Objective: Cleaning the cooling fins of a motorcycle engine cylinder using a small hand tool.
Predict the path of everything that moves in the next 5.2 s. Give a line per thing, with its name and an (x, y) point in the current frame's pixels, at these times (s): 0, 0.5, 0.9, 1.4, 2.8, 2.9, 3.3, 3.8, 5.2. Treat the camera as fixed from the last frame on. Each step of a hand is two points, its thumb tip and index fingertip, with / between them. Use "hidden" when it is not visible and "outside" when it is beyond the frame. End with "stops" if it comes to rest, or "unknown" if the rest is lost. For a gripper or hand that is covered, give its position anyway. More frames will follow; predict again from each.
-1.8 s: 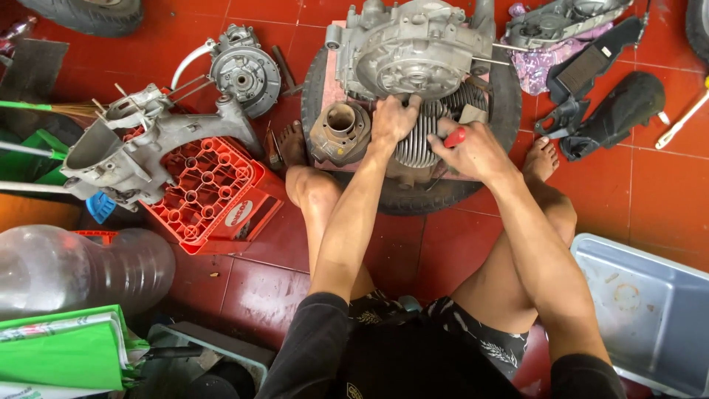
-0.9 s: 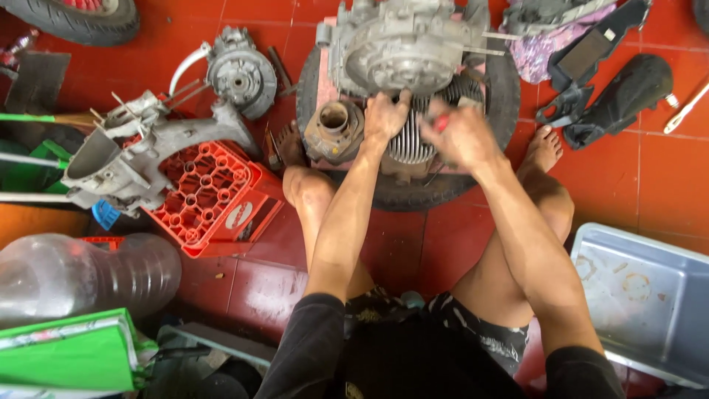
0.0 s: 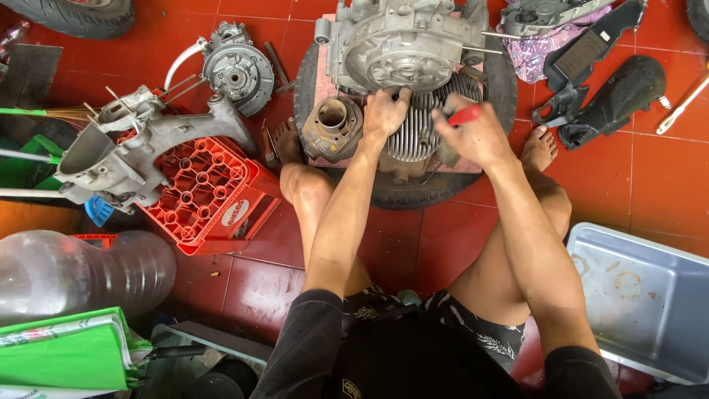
red-handled hand tool: (462, 116) (463, 113) (442, 130) (449, 127) (460, 127) (466, 124) (470, 116) (457, 122) (452, 117)
right hand: (435, 115)/(447, 118) (438, 114)/(449, 116) (421, 115)/(433, 120) (423, 127)/(437, 129) (437, 130)/(446, 131) (439, 123)/(448, 120) (441, 112)/(445, 105) (430, 120)/(438, 125) (425, 124)/(439, 126)

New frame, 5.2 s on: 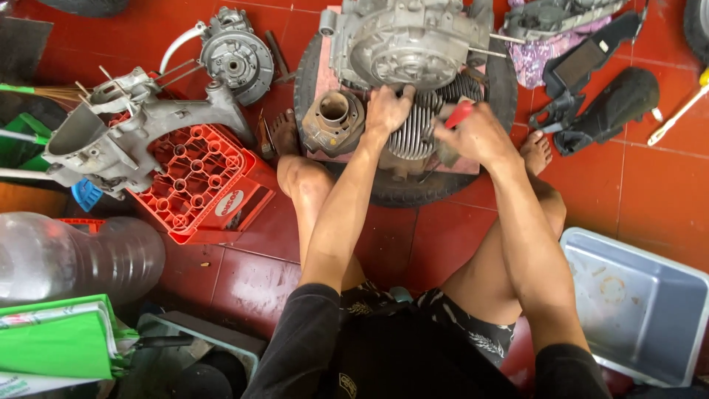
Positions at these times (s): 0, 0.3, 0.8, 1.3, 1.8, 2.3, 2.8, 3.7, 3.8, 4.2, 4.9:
red-handled hand tool: (458, 115) (463, 114) (465, 113) (469, 112) (486, 109) (480, 115) (474, 123) (478, 127) (479, 128) (479, 127) (470, 127)
right hand: (430, 120)/(443, 123) (431, 123)/(444, 118) (437, 113)/(443, 121) (435, 112)/(447, 113) (454, 112)/(460, 117) (452, 110)/(455, 105) (444, 124)/(449, 128) (453, 124)/(462, 117) (448, 132)/(455, 128) (451, 125)/(455, 118) (441, 130)/(450, 131)

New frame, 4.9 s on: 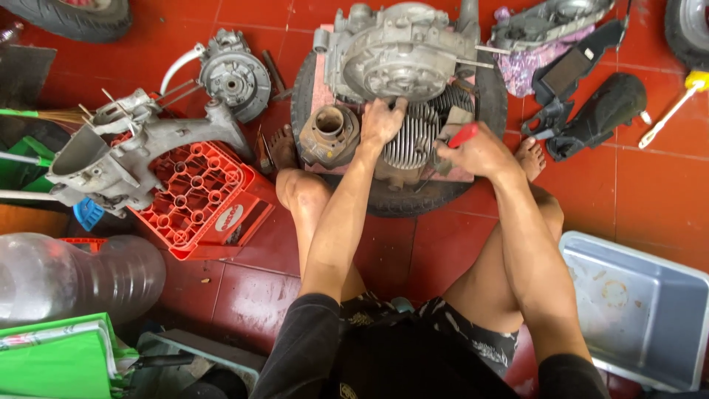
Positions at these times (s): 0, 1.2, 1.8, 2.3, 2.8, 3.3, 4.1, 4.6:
red-handled hand tool: (461, 136) (457, 168) (463, 161) (469, 143) (477, 142) (473, 142) (478, 134) (462, 136)
right hand: (433, 140)/(442, 140) (434, 168)/(435, 162) (434, 174)/(454, 169) (440, 142)/(449, 135) (444, 141)/(450, 135) (443, 148)/(450, 141) (444, 129)/(449, 128) (436, 141)/(442, 148)

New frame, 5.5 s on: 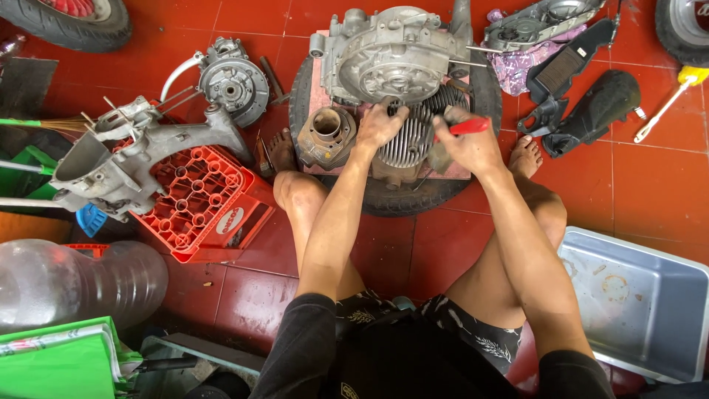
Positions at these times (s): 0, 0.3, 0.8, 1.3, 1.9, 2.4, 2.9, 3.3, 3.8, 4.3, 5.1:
red-handled hand tool: (465, 126) (474, 123) (461, 122) (443, 129) (422, 138) (429, 138) (444, 116) (441, 108) (431, 115) (434, 110) (445, 111)
right hand: (435, 126)/(441, 131) (442, 111)/(448, 122) (428, 122)/(437, 132) (414, 130)/(425, 131) (402, 140)/(421, 145) (408, 137)/(427, 147) (417, 114)/(431, 128) (412, 121)/(430, 127) (409, 125)/(424, 131) (407, 120)/(421, 118) (418, 113)/(432, 113)

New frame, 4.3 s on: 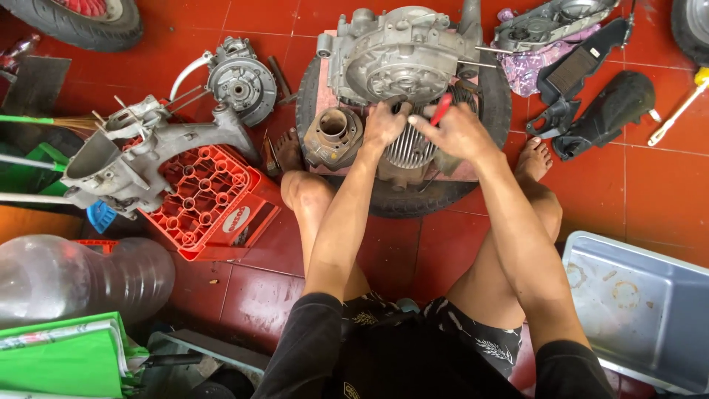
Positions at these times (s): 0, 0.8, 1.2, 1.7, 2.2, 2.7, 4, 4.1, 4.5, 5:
red-handled hand tool: (440, 111) (451, 112) (455, 114) (443, 119) (447, 115) (443, 121) (438, 129) (426, 138) (434, 131) (442, 129)
right hand: (412, 120)/(426, 119) (423, 114)/(438, 114) (426, 114)/(440, 125) (419, 113)/(433, 121) (421, 112)/(434, 123) (414, 129)/(426, 138) (412, 127)/(421, 133) (402, 150)/(414, 146) (404, 142)/(416, 137) (410, 124)/(424, 137)

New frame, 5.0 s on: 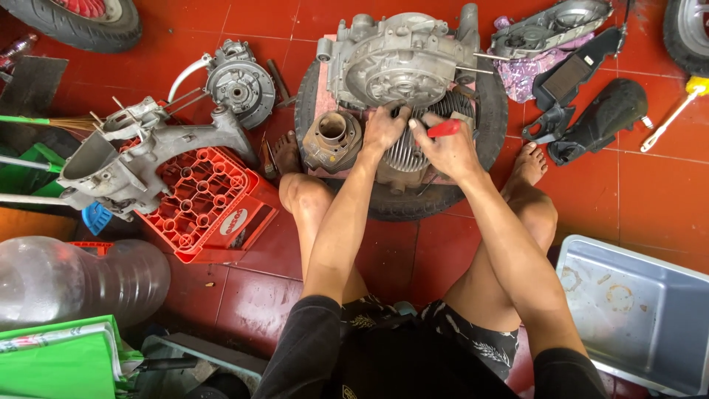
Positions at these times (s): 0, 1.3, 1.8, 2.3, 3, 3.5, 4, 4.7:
red-handled hand tool: (442, 130) (431, 127) (438, 115) (426, 118) (447, 123) (466, 140) (465, 140) (453, 149)
left hand: (406, 108)/(403, 105) (404, 109)/(402, 106) (400, 102)/(393, 109) (404, 103)/(394, 109) (396, 105)/(387, 112) (380, 115)/(376, 117) (381, 104)/(373, 104) (376, 113)/(371, 111)
right hand: (410, 125)/(424, 138) (408, 121)/(419, 137) (407, 113)/(422, 124) (404, 131)/(416, 142) (418, 132)/(429, 146) (431, 134)/(438, 136) (429, 136)/(433, 135) (421, 147)/(425, 146)

